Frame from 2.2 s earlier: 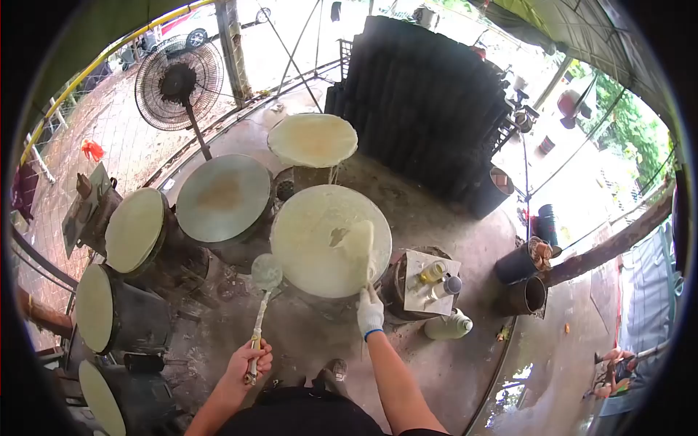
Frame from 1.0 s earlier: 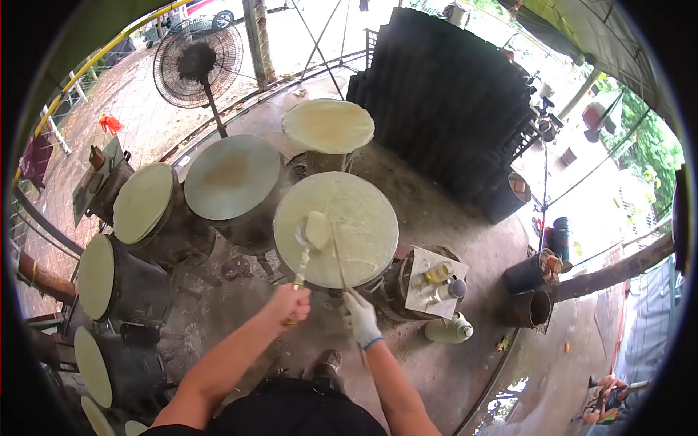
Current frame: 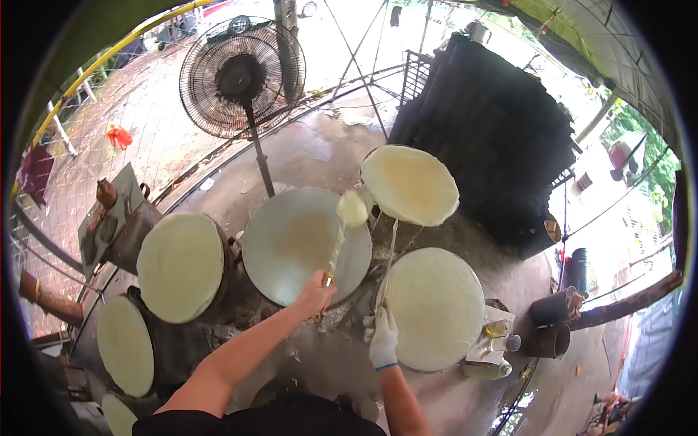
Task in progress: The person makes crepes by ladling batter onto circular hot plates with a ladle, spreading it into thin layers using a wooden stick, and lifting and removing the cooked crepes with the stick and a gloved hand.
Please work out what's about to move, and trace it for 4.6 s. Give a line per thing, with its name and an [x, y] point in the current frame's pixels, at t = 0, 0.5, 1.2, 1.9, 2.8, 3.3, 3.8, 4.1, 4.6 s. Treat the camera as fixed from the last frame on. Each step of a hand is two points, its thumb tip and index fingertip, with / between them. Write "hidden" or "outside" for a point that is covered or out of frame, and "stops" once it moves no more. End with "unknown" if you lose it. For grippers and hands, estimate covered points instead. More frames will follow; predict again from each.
long-handled metal ladle: [338, 245] [302, 212] [262, 212] [224, 234] [184, 252] [172, 285] [183, 304] [191, 320] [181, 331]
flat wooden spreading stick: [383, 289] [345, 259] [327, 244] [304, 234] [323, 219] [298, 239] [301, 259] [331, 241] [325, 296]
left hand: [334, 287]/[331, 283] [276, 243]/[279, 237] [236, 242]/[243, 223] [196, 266]/[202, 249] [199, 290]/[199, 293] [200, 321]/[196, 319] [210, 337]/[206, 336] [219, 352]/[215, 349] [200, 367]/[199, 362]
right hand: [380, 312]/[385, 301] [340, 270]/[344, 267] [325, 254]/[329, 250] [318, 254]/[320, 251] [328, 224]/[327, 223] [316, 242]/[314, 246] [332, 257]/[328, 259] [337, 244]/[334, 244] [335, 304]/[332, 299]

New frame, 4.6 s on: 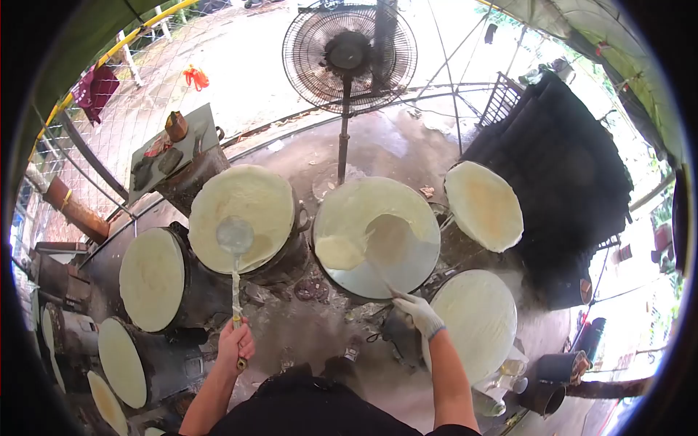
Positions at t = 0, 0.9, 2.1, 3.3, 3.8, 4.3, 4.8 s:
long-handled metal ladle: [236, 286] [178, 306] [311, 334] [300, 318] [320, 324] [319, 323] [354, 290]
flat wooden spreading stick: [390, 289] [334, 303] [400, 325] [397, 280] [428, 265] [410, 268] [386, 311]
left hand: [244, 327]/[245, 322] [179, 344]/[180, 341] [303, 376]/[308, 376] [294, 356]/[294, 353] [319, 360]/[318, 359] [319, 356]/[313, 359] [363, 324]/[357, 322]
right hand: [399, 300]/[395, 293] [323, 309]/[320, 308] [405, 345]/[404, 340] [399, 293]/[401, 285] [425, 275]/[425, 267] [416, 279]/[413, 273] [390, 323]/[387, 316]

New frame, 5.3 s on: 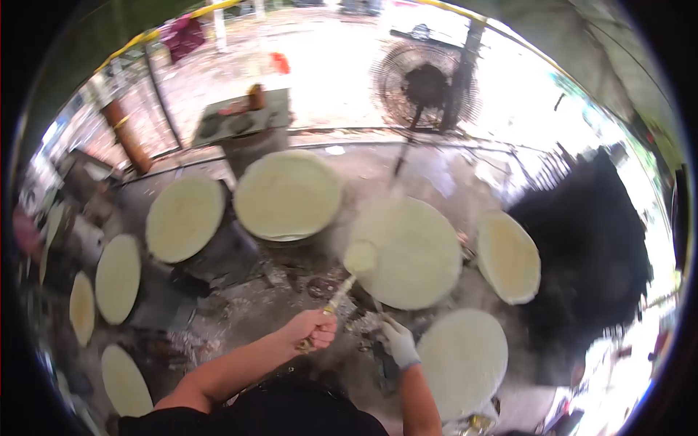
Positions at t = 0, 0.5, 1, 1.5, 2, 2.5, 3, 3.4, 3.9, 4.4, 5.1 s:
long-handled metal ladle: [340, 292] [185, 271] [111, 255] [102, 256] [122, 250] [151, 229] [154, 236] [134, 267] [96, 359] [113, 428] [109, 427]
flat wooden spreading stick: [380, 311] [305, 265] [209, 187] [205, 178] [282, 167] [341, 177] [336, 197] [246, 122] [59, 220] [36, 288] [82, 331]
large round crepe with browned spots: [184, 218] [184, 218] [184, 218] [175, 210] [239, 179] [287, 194] [287, 193] [238, 175] [91, 244] [67, 304] [81, 316]
large round pale crepe: [287, 194] [287, 194] [287, 194] [287, 194] [287, 194] [274, 191] [259, 187] [245, 184] [98, 243] [69, 304] [81, 316]
left hand: [334, 318]/[324, 321] [191, 296]/[189, 297] [114, 275]/[114, 275] [108, 271]/[107, 271] [123, 266]/[122, 269] [149, 249]/[149, 250] [155, 255]/[154, 257] [138, 286]/[139, 287] [106, 371]/[108, 373] [118, 424]/[120, 426] [112, 425]/[113, 425]
right hand: [387, 322]/[385, 314] [293, 278]/[295, 274] [203, 192]/[214, 193] [196, 188]/[200, 189] [267, 172]/[273, 177] [334, 182]/[341, 182] [327, 185]/[330, 185] [239, 139]/[250, 140] [63, 235]/[68, 229] [40, 290]/[40, 287] [83, 328]/[82, 323]

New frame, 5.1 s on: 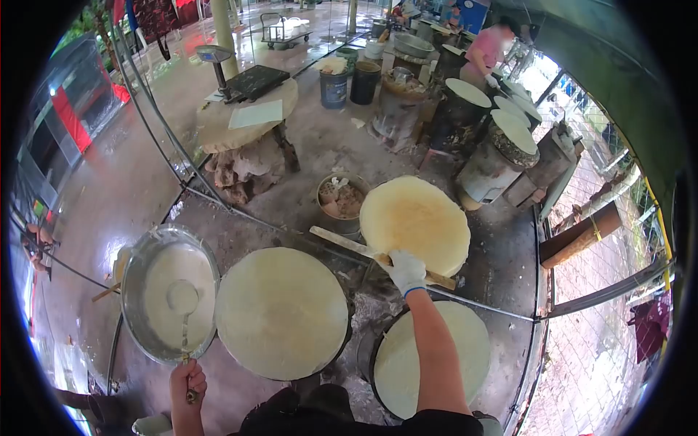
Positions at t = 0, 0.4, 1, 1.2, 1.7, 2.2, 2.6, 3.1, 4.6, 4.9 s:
long-handled metal ladle: [184, 332] [160, 324] [148, 325] [170, 345] outside outside outside outside [275, 435] outside
flat wooden spreading stick: [380, 257] [308, 280] [164, 338] [146, 357] outside outside outside outside outside outside
left hand: [189, 361]/[189, 364] [155, 347]/[165, 353] [141, 345]/[142, 351] [151, 359]/[155, 371] outside outside outside outside outside outside
right hand: [383, 264]/[393, 260] [313, 299]/[323, 274] [167, 350]/[169, 338] [155, 371]/[166, 356] outside outside outside outside outside outside

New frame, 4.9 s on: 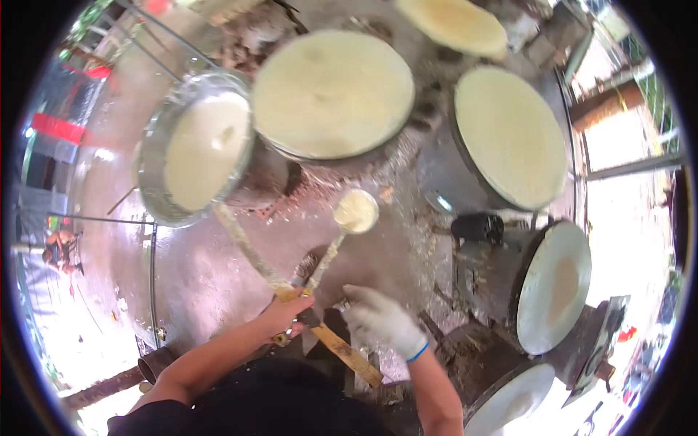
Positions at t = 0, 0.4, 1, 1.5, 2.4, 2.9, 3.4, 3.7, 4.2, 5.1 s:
long-handled metal ladle: [327, 257] [185, 209] [177, 148] [128, 110] [354, 323] outside [517, 426] [538, 413] [553, 400] [568, 371]
flat wooden spreading stick: [300, 308] [217, 203] [193, 127] [150, 115] [413, 381] outside outside outside [516, 432] outside
left hand: [313, 297]/[311, 306] [187, 236]/[191, 245] [173, 169]/[174, 173] [127, 127]/[124, 135] [320, 337]/[288, 333] outside [511, 414]/[515, 412] [538, 398]/[538, 398] [553, 379]/[558, 384] [564, 354]/[570, 355]
right hand: [356, 311]/[348, 295] [218, 229]/[225, 205] [192, 123]/[198, 129] [147, 114]/[151, 117] [400, 405]/[418, 387] outside outside outside [512, 434]/[511, 432] outside/[504, 435]

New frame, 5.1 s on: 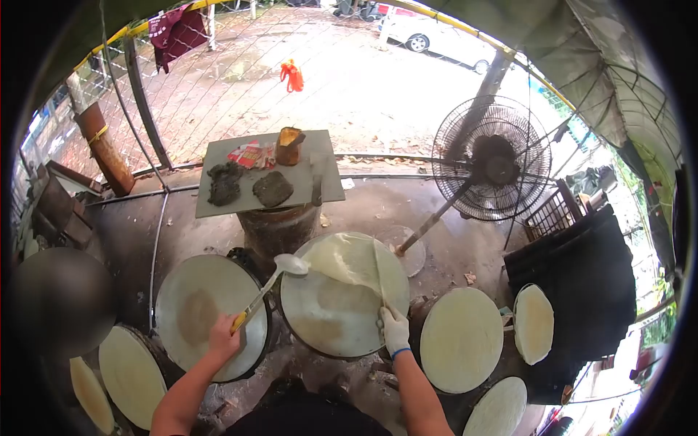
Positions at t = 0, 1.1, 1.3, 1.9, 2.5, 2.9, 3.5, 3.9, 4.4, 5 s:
long-handled metal ladle: [264, 290] [283, 340] [293, 362] [305, 371] [234, 370] [169, 391] [221, 419] outside [311, 419] [312, 410]
flat wooden spreading stick: [385, 302] [393, 320] [374, 289] [398, 321] [293, 371] [305, 360] [327, 378] [380, 373] [395, 361] [393, 347]
left hand: [239, 331]/[239, 316] [291, 386]/[283, 382] [300, 409]/[291, 404] [303, 415]/[295, 410] [242, 416]/[237, 405] [187, 428]/[186, 423] outside outside outside outside
right hand: [377, 309]/[376, 302] [399, 314]/[394, 318] [379, 286]/[373, 286] [400, 322]/[393, 320] [297, 381]/[295, 373] [299, 370]/[301, 365] [329, 391]/[329, 387] [388, 387]/[387, 381] [402, 380]/[402, 371] [391, 355]/[389, 346]

